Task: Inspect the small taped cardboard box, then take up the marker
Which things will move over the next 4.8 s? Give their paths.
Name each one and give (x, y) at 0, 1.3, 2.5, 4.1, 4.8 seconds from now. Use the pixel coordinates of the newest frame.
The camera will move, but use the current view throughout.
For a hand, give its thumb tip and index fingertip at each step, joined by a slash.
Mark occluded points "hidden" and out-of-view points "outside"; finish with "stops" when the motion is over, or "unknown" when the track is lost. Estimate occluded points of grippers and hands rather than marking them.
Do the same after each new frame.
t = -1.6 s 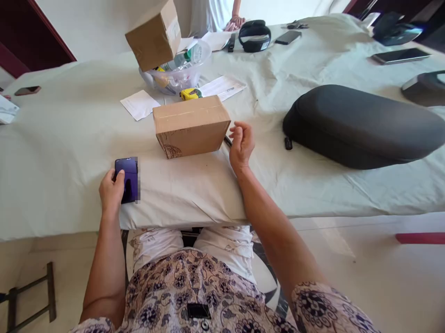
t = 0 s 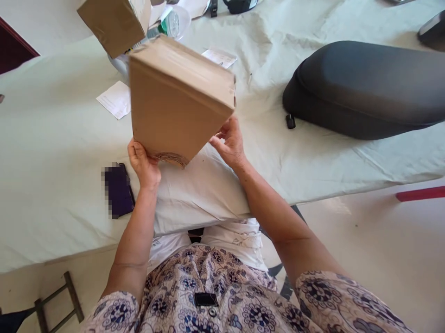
small taped cardboard box: (179, 100) (183, 114) (199, 110) (182, 109) (155, 112)
left hand: (135, 143)/(138, 133) (170, 164)/(165, 131) (177, 167)/(161, 130) (187, 163)/(143, 128) (158, 151)/(143, 131)
right hand: (208, 137)/(212, 109) (209, 147)/(203, 121) (243, 123)/(231, 97) (233, 118)/(220, 112) (208, 132)/(206, 123)

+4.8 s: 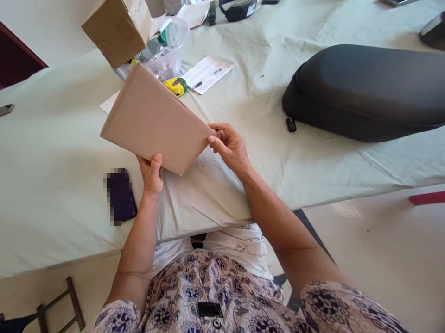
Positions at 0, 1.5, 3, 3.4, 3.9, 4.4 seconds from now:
small taped cardboard box: (156, 118) (176, 105) (177, 113) (173, 128) (174, 130) (170, 131)
left hand: (158, 157)/(144, 137) (134, 154)/(114, 143) (149, 157)/(136, 146) (146, 158)/(135, 148) (139, 159)/(134, 146) (170, 159)/(126, 143)
right hand: (207, 138)/(205, 128) (206, 152)/(204, 118) (208, 142)/(208, 131) (208, 151)/(207, 134) (213, 144)/(211, 130) (202, 148)/(206, 132)

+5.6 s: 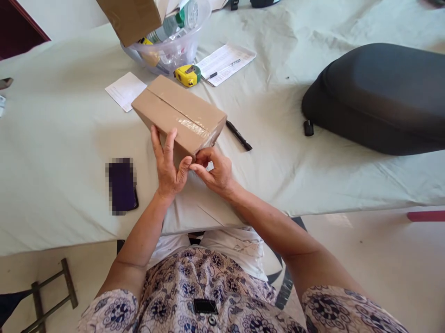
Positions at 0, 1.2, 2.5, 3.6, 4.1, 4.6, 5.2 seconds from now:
small taped cardboard box: (179, 116) (172, 114) (181, 114) (187, 108) (186, 110) (180, 107) (199, 112)
left hand: (189, 161)/(172, 128) (148, 151)/(141, 130) (140, 137)/(155, 135) (166, 143)/(143, 129) (183, 155)/(142, 126) (179, 147)/(140, 127) (164, 146)/(158, 122)
right hand: (189, 167)/(195, 163) (218, 136)/(212, 132) (199, 152)/(205, 128) (195, 159)/(200, 139) (192, 161)/(191, 143) (197, 153)/(196, 132) (216, 139)/(255, 97)

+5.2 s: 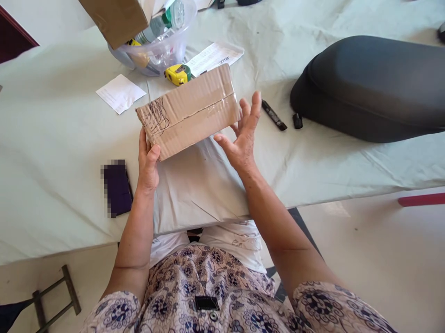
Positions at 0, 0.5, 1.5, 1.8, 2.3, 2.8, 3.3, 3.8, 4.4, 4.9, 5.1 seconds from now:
small taped cardboard box: (189, 111) (184, 114) (176, 115) (176, 112) (173, 108) (177, 109) (179, 114) stops
right hand: (208, 137)/(243, 94) (190, 147)/(228, 103) (214, 129)/(212, 127) (212, 141)/(212, 139) (202, 140)/(210, 134) (191, 144)/(212, 124) (222, 126)/(218, 125) (217, 125)/(215, 126) (211, 138)/(216, 137) (204, 137)/(216, 128) (196, 143)/(214, 127)

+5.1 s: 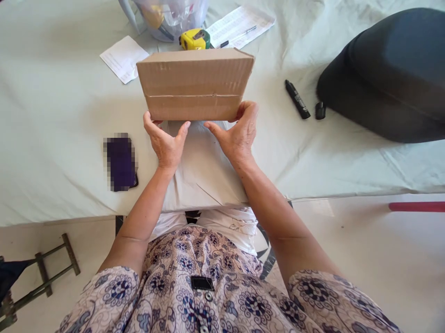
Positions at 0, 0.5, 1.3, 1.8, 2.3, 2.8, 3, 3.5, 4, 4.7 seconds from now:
small taped cardboard box: (195, 85) (194, 88) (176, 93) (183, 91) (186, 80) (179, 81) (189, 87) (184, 85) (184, 75) (192, 76)
left hand: (184, 123)/(150, 108) (187, 122)/(145, 107) (158, 107)/(131, 107) (171, 111)/(167, 110) (181, 115)/(156, 105) (174, 112)/(161, 100) (159, 106)/(167, 100) (147, 106)/(162, 99) (138, 103)/(162, 93) (150, 108)/(144, 96)
right hand: (207, 123)/(229, 106) (205, 121)/(229, 102) (201, 131)/(206, 134) (191, 142)/(207, 103) (199, 135)/(199, 117) (216, 132)/(216, 107) (258, 107)/(243, 86) (230, 110)/(219, 97) (230, 110)/(218, 99) (231, 110)/(220, 102)

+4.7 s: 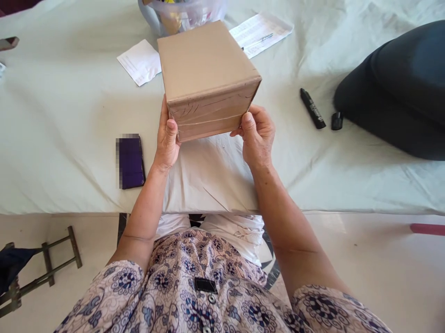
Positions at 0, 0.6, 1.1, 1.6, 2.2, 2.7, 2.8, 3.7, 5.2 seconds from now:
small taped cardboard box: (208, 81) (212, 86) (208, 83) (213, 88) (213, 88) (216, 87) (215, 88) (202, 85) (210, 86)
black marker pen: (312, 108) (312, 108) (312, 108) (312, 108) (312, 108) (312, 108) (312, 108) (312, 108) (235, 133)
left hand: (165, 111)/(159, 98) (177, 119)/(175, 93) (177, 119)/(178, 96) (188, 126)/(177, 94) (176, 118)/(178, 100) (189, 123)/(182, 105) (187, 122)/(183, 107) (186, 121)/(186, 109) (189, 127)/(183, 126)
right hand: (245, 116)/(233, 107) (248, 113)/(240, 109) (240, 116)/(240, 108) (240, 118)/(242, 109) (235, 124)/(238, 114) (240, 115)/(259, 94) (234, 114)/(263, 78) (188, 110)/(188, 82) (222, 131)/(231, 128)

